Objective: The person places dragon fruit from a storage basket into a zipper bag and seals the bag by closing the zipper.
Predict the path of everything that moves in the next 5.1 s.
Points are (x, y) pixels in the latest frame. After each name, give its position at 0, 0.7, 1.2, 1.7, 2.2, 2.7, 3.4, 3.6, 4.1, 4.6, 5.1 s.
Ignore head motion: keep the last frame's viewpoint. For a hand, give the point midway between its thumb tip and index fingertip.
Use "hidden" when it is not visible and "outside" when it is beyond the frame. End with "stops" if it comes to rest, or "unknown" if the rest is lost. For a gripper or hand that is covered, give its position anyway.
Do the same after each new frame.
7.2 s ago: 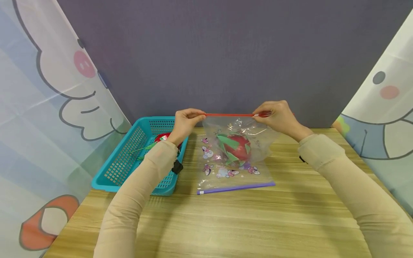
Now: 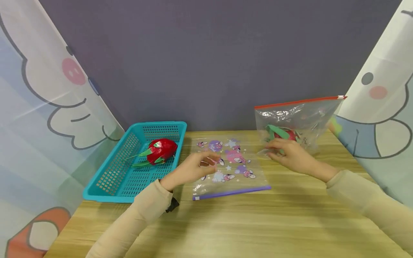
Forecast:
cartoon-printed purple-zipper bag: (229, 166) (229, 166) (229, 166) (227, 165) (227, 164) (226, 164) (222, 158) (221, 159) (226, 166) (223, 164) (224, 159)
left hand: (218, 166) (206, 188) (207, 194) (207, 197) (207, 199) (209, 198) (215, 178) (215, 172) (217, 168) (210, 154) (210, 142)
right hand: (269, 153) (235, 190) (234, 195) (233, 197) (232, 195) (231, 189) (229, 171) (228, 171) (220, 174) (220, 160) (230, 148)

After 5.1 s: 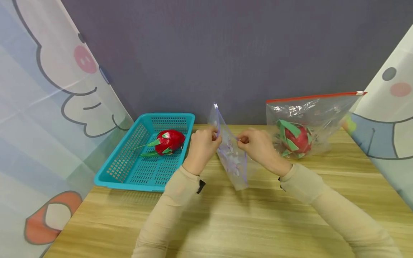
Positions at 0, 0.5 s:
cartoon-printed purple-zipper bag: (232, 152) (231, 143)
left hand: (218, 135) (206, 126)
right hand: (238, 142) (251, 130)

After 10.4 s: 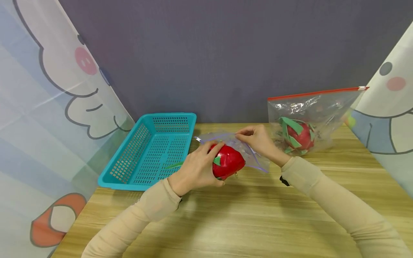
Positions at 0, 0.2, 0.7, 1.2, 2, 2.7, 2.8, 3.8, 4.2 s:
red dragon fruit with green leaves: (225, 161) (224, 161) (220, 148) (221, 151) (226, 149) (231, 146) (232, 146) (230, 148) (229, 151)
left hand: (225, 163) (224, 163) (220, 148) (220, 150) (227, 150) (235, 146) (237, 147) (228, 151) (231, 152)
right hand: (236, 137) (236, 137) (236, 138) (234, 137) (231, 136) (233, 131) (233, 131) (239, 126) (241, 124)

